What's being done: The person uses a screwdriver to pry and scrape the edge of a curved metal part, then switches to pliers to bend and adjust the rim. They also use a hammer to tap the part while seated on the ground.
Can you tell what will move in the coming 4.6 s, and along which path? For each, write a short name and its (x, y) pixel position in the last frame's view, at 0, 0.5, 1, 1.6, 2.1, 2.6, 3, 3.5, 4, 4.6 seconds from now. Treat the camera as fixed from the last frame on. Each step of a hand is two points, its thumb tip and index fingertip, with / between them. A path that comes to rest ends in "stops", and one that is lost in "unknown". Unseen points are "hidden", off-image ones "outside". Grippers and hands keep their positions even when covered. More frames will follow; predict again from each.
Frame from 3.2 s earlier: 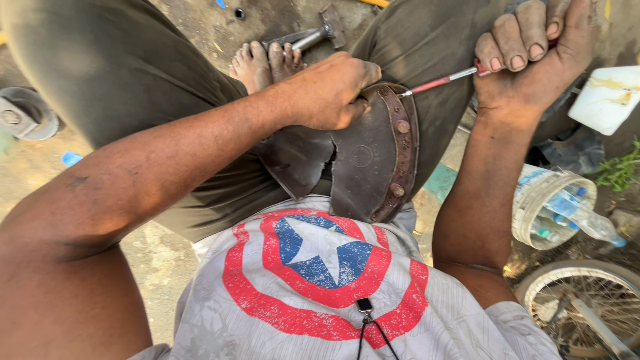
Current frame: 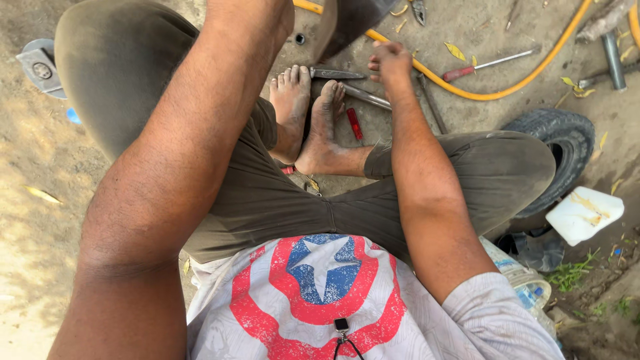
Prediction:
brown torn bicycle saddle: hidden hidden hidden outside outside outside (288, 22) (297, 26) (277, 85) (284, 86)
metal-handled hammer: (367, 97) (367, 97) (367, 97) (419, 91) (430, 110) (452, 169) (476, 143) (481, 138) (440, 91) (403, 77)
flat steel chisel: (337, 74) (337, 74) (344, 59) (353, 40) outside outside outside (464, 23) (453, 13) (446, 25)

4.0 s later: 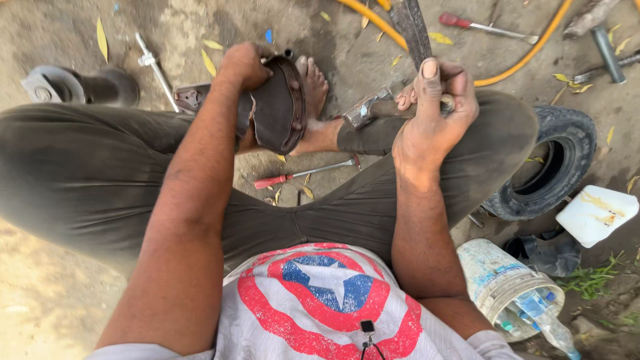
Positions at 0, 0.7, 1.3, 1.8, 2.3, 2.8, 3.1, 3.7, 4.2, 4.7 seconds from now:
brown torn bicycle saddle: (270, 105) (277, 105) (278, 103) (338, 77) (336, 65) (330, 73) stops
metal-handled hammer: (382, 105) (374, 108) (369, 109) (382, 103) (373, 99) (372, 96) (386, 101) (374, 108) (375, 106) (369, 110)
flat steel chisel: (413, 32) (410, 41) (402, 34) (419, 16) (407, 3) outside (436, 7) (420, 25) (420, 16) (418, 24)
heavy grey metal cylinder anvil: (78, 88) (78, 88) (78, 88) (78, 88) (78, 88) (78, 88) (78, 88) (45, 87) outside outside
left hand: (273, 73)/(276, 53) (285, 75)/(276, 62) (288, 68)/(270, 60) (353, 36)/(337, 36) (337, 58)/(318, 41) outside outside (90, 69)/(8, 50) (53, 40)/outside (152, 12)/outside
right hand: (430, 64)/(428, 70) (424, 71)/(421, 77) (419, 69)/(418, 76) (441, 41)/(443, 56) (427, 25)/(429, 38) (432, 20)/(433, 32) (454, 28)/(457, 43) (437, 50)/(438, 64) (435, 49)/(433, 61) (433, 55)/(433, 67)

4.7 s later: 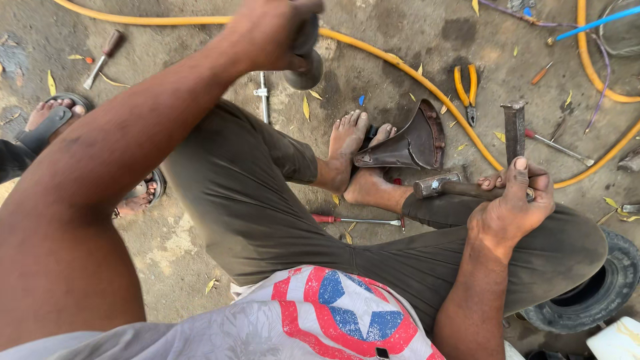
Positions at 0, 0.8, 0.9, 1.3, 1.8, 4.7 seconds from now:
brown torn bicycle saddle: (410, 143) (410, 143) (410, 143) (410, 143) (410, 143) (379, 116)
flat steel chisel: (514, 133) (502, 134) (501, 135) (509, 141) (511, 137) (488, 133)
heavy grey metal cylinder anvil: (304, 52) (323, 68) (337, 70) (349, 78) (366, 89) (347, 70)
left hand: (297, 68)/(314, 11) (328, 98)/(315, 48) (337, 102)/(326, 59) unknown
right hand: (522, 160)/(519, 169) (510, 166)/(507, 171) (509, 166)/(507, 171) (517, 171)/(512, 177) (518, 168)/(514, 172) (495, 162)/(495, 166)

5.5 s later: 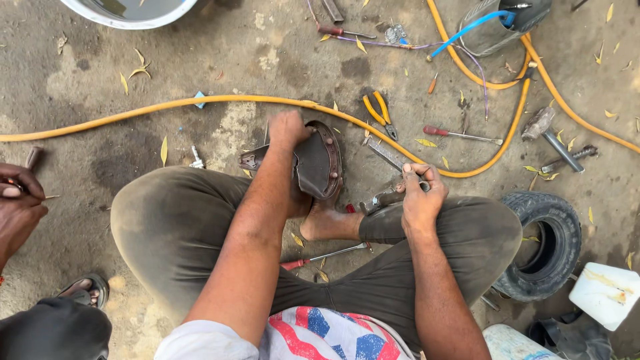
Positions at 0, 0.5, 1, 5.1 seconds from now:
brown torn bicycle saddle: (310, 162) (318, 164) (317, 163) (256, 108)
left hand: (314, 132)/(294, 120) (312, 145)/(288, 128) (303, 159)/(284, 136) (212, 64)/(215, 61)
right hand: (406, 167)/(408, 170) (407, 160)/(409, 163) (402, 167)/(404, 170) (369, 154)/(383, 148)

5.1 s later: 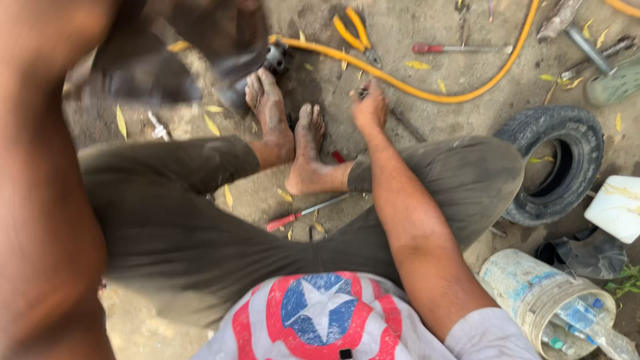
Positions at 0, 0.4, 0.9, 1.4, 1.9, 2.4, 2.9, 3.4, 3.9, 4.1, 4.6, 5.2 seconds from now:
brown torn bicycle saddle: (175, 50) (134, 12) (149, 13) (225, 34) (249, 83) (279, 90) (266, 90) (242, 53) (242, 73) (238, 76) (228, 78) (249, 73)
yellow-handled pliers: (357, 36) (354, 31) (360, 37) (380, 19) (351, 111) (346, 108) (335, 119) (312, 135) (327, 82) (378, 79) (495, 95) (268, 129)
left hand: outside outside outside outside (201, 32)/(190, 30) (253, 64)/(242, 39) (239, 72)/(245, 23) (202, 53)/outside (212, 62)/(212, 22) (206, 68)/(206, 27) (200, 73)/(199, 27) (212, 68)/(215, 33)
right hand: (347, 88)/(364, 78) (346, 43)/(366, 29) (351, 44)/(372, 40) (376, 25)/(373, 42) (333, 96)/(330, 82) (327, 96)/(340, 65) (323, 100)/(330, 74) (289, 153)/(285, 141) (313, 112)/(315, 91) (380, 94)/(353, 76) (520, 84)/(502, 67) (269, 177)/(254, 142)

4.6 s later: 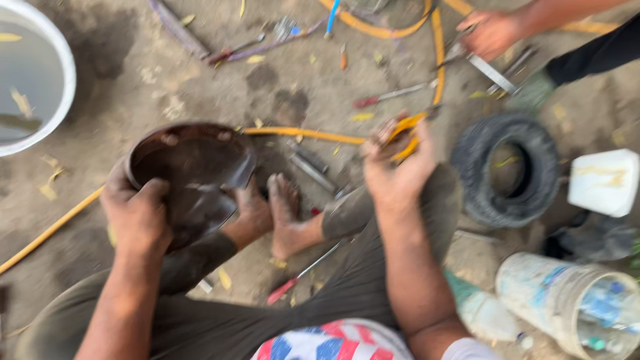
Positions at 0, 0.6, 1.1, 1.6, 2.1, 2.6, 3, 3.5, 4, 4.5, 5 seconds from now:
brown torn bicycle saddle: (190, 182) (208, 172) (206, 182) (203, 189) (206, 187) (215, 181) (233, 176) (241, 177) (252, 189) (248, 176) (235, 172)
yellow-handled pliers: (404, 135) (231, 213) (268, 168) (258, 185) (353, 131) (240, 206) (226, 209) (233, 198) (229, 218) (236, 210) (238, 197)
left hand: (166, 185)/(158, 152) (176, 177)/(173, 150) (171, 184)/(169, 151) (178, 189)/(175, 153) (170, 191)/(164, 158) (184, 185)/(177, 148) (192, 186)/(190, 145) (193, 185)/(192, 146) (203, 174)/(211, 160) (191, 160)/(203, 156) (175, 161)/(187, 153)
right hand: (422, 121)/(402, 113) (240, 255)/(224, 227) (272, 193)/(253, 177) (278, 198)/(244, 189) (392, 152)/(331, 138) (252, 240)/(221, 216) (249, 250)/(207, 220) (253, 221)/(220, 216) (240, 240)/(222, 241) (249, 239)/(225, 215) (259, 228)/(220, 203)

